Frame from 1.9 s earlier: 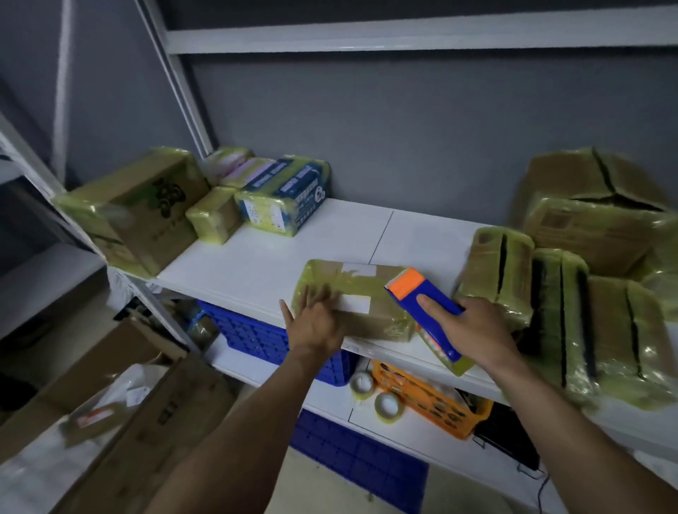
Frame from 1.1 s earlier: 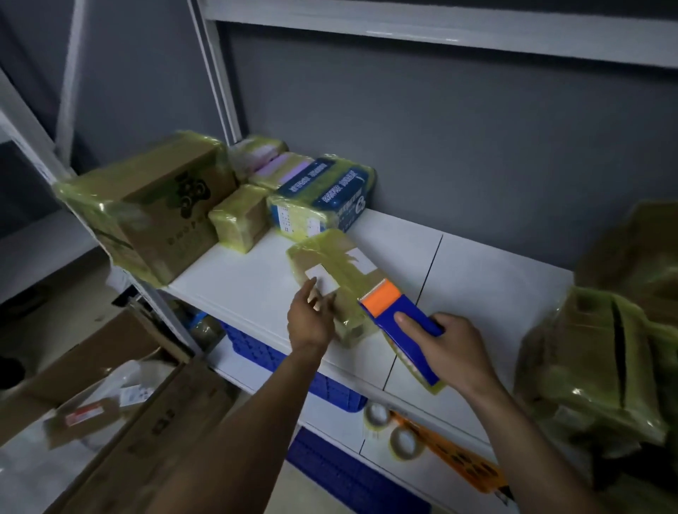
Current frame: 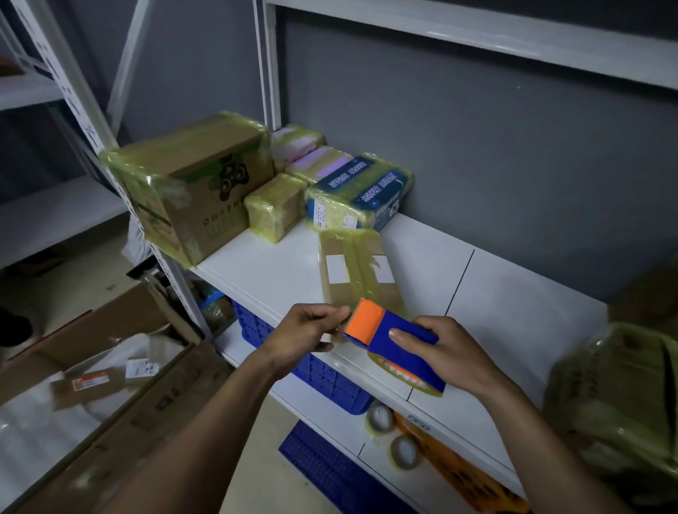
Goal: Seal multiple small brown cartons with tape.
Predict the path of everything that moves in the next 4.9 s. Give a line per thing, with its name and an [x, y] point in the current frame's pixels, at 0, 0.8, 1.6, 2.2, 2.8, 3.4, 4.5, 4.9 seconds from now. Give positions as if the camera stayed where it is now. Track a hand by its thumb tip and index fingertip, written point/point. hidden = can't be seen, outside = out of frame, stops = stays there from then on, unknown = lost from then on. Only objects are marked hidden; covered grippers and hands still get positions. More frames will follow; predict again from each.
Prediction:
blue and orange tape dispenser: [395, 343] [400, 351] [389, 326] [390, 326] [389, 327] [401, 330] [409, 338] [421, 340]
left hand: [348, 305]/[353, 324] [309, 306]/[313, 312] [302, 307]/[304, 314] [324, 308]/[324, 305] [333, 321]/[344, 304] [340, 318]/[337, 312] [341, 337]/[356, 315] [332, 335]/[349, 321]
right hand: [396, 335]/[404, 343] [394, 341]/[406, 348] [372, 329]/[408, 315] [374, 329]/[409, 311] [371, 330]/[408, 315] [386, 333]/[419, 317] [391, 341]/[427, 329] [406, 343]/[440, 332]

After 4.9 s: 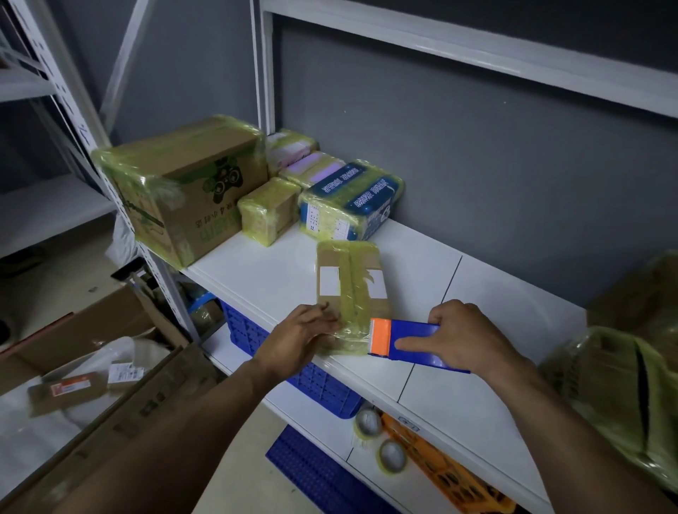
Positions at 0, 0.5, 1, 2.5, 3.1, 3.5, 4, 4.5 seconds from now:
blue and orange tape dispenser: [412, 342] [410, 349] [409, 356] [426, 365] [430, 373] [432, 381] [402, 365] [410, 345]
small brown carton with two white label patches: [352, 295] [354, 303] [349, 302] [344, 303] [343, 303] stops
left hand: [325, 338]/[341, 324] [323, 356]/[357, 334] [332, 348]/[342, 337] [316, 356]/[360, 333] [339, 352]/[357, 341] [338, 353]/[354, 341] [343, 354]/[355, 344] [348, 361]/[349, 341]
right hand: [397, 345]/[430, 334] [392, 354]/[425, 338] [386, 358]/[421, 353] [405, 367]/[435, 362] [414, 370]/[439, 376] [412, 380]/[443, 379] [383, 362]/[423, 365] [398, 339]/[431, 344]

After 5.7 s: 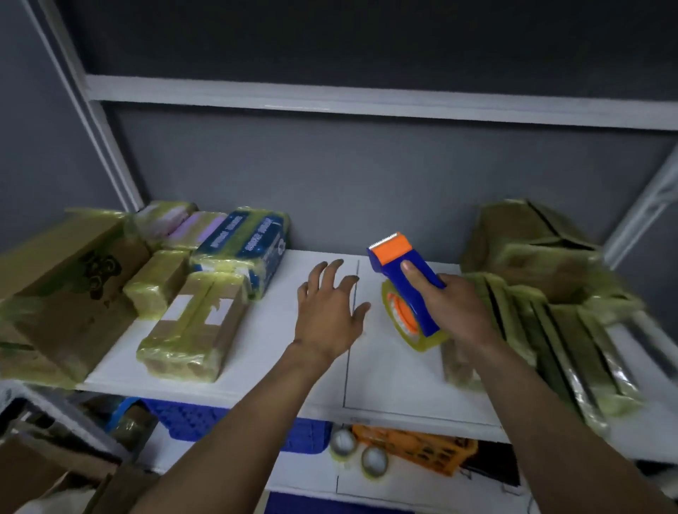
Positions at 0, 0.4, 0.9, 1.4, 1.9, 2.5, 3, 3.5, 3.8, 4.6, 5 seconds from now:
blue and orange tape dispenser: [409, 290] [536, 273] [599, 271] [505, 264] [476, 263] [477, 280] [473, 291] [467, 298] [486, 289] [508, 283] [501, 297]
small brown carton with side shipping label: [486, 329] [486, 329] [491, 332] [437, 326] [437, 329] [473, 346] [474, 350] stops
left hand: [367, 302]/[354, 277] [492, 293]/[476, 272] [540, 311]/[483, 269] [463, 300]/[425, 280] [424, 309]/[430, 294] [435, 314]/[409, 306] [422, 316]/[409, 327] [406, 313]/[407, 322] [437, 265]/[437, 287] [403, 276]/[406, 284] [381, 306]/[386, 313]
right hand: [403, 264]/[416, 301] [538, 255]/[540, 287] [602, 254]/[596, 281] [503, 248]/[509, 275] [474, 247]/[485, 272] [472, 255]/[493, 282] [461, 263]/[491, 285] [456, 278]/[467, 294] [482, 267]/[492, 288] [496, 266]/[509, 278] [486, 287]/[493, 286]

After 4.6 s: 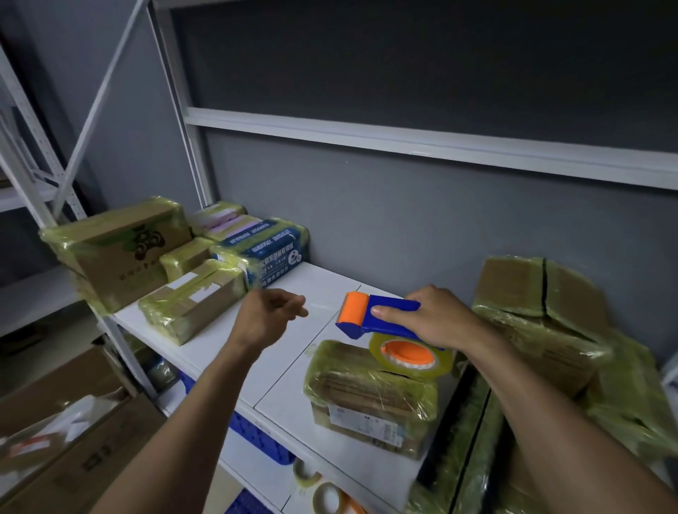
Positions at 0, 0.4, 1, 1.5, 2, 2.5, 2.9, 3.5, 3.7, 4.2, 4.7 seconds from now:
blue and orange tape dispenser: [394, 332] [388, 345] [376, 354] [374, 355] [375, 359] [375, 357] [374, 357] [379, 354] [382, 354] [415, 356] [388, 350]
small brown carton with side shipping label: [372, 399] [372, 399] [372, 399] [372, 399] [372, 399] [372, 399] [374, 400] [379, 402] [379, 402] [379, 397] [351, 385]
left hand: [302, 295]/[304, 304] [282, 318]/[287, 327] [289, 353]/[291, 359] [311, 373]/[311, 373] [311, 370]/[312, 368] [303, 350]/[314, 347] [316, 357]/[323, 345] [322, 371]/[337, 357] [321, 370]/[338, 355] [323, 368]/[332, 355] [316, 357]/[314, 337]
right hand: [373, 307]/[409, 330] [358, 326]/[399, 334] [342, 345]/[383, 333] [342, 330]/[391, 332] [346, 322]/[386, 339] [347, 317]/[378, 330] [365, 328]/[377, 331] [376, 324]/[378, 341] [379, 327]/[382, 340] [403, 329]/[418, 343] [381, 315]/[399, 340]

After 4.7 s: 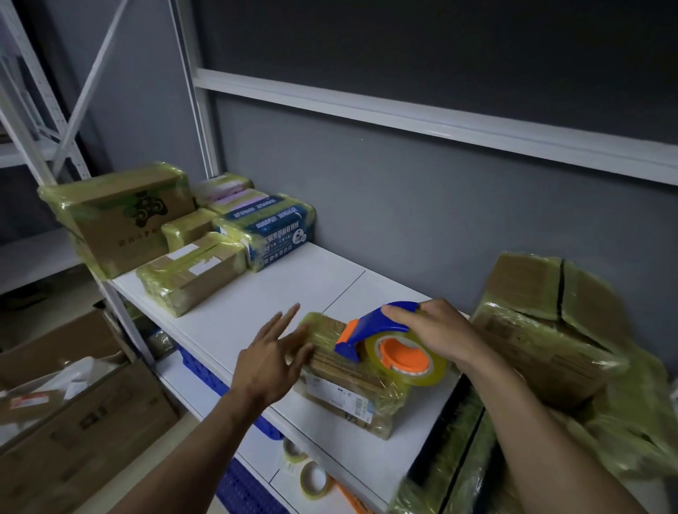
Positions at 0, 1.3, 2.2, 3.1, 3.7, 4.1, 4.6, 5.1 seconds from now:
blue and orange tape dispenser: [390, 342] [417, 356] [445, 375] [419, 370] [424, 390] [416, 390] [436, 397] [425, 401]
small brown carton with side shipping label: [347, 374] [354, 372] [363, 381] [344, 366] [341, 366] [333, 360] [323, 343] [320, 344]
left hand: [314, 342]/[314, 321] [359, 392]/[350, 322] [376, 402]/[359, 331] [374, 394]/[354, 324] [368, 401]/[364, 339] [357, 383]/[352, 336] [341, 362]/[340, 321] [356, 363]/[346, 334]
right hand: [386, 306]/[403, 332] [407, 320]/[437, 349] [435, 338]/[467, 360] [415, 334]/[439, 367] [423, 354]/[450, 387] [417, 357]/[436, 385] [431, 363]/[452, 388] [416, 363]/[447, 385]

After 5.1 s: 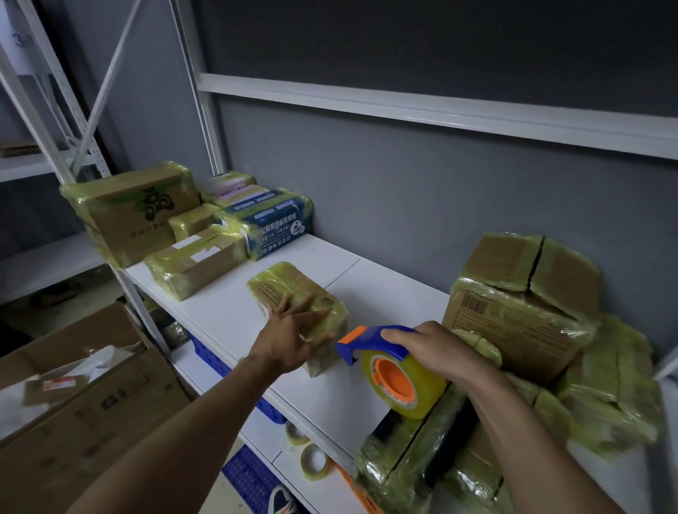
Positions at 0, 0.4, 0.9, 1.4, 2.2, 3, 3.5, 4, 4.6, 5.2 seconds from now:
blue and orange tape dispenser: [390, 365] [373, 350] [353, 350] [345, 351] [346, 348] [347, 340] [366, 331] [384, 297] [415, 306] [417, 310]
small brown carton with side shipping label: [298, 316] [290, 308] [285, 300] [284, 300] [282, 302] [283, 301] [280, 301] [325, 320] [356, 319] [356, 321]
left hand: [332, 334]/[327, 310] [317, 320]/[319, 302] [317, 317]/[313, 295] [307, 304]/[308, 291] [310, 303]/[306, 293] [311, 305]/[311, 295] [317, 319]/[305, 294] [338, 349]/[347, 310] [354, 345]/[362, 298] [371, 283]/[377, 286]
right hand: [383, 330]/[411, 350] [366, 322]/[383, 341] [345, 329]/[361, 347] [332, 326]/[351, 343] [332, 321]/[354, 335] [331, 326]/[361, 331] [360, 308]/[377, 329] [382, 285]/[383, 308] [398, 289]/[414, 312] [410, 314]/[430, 320]

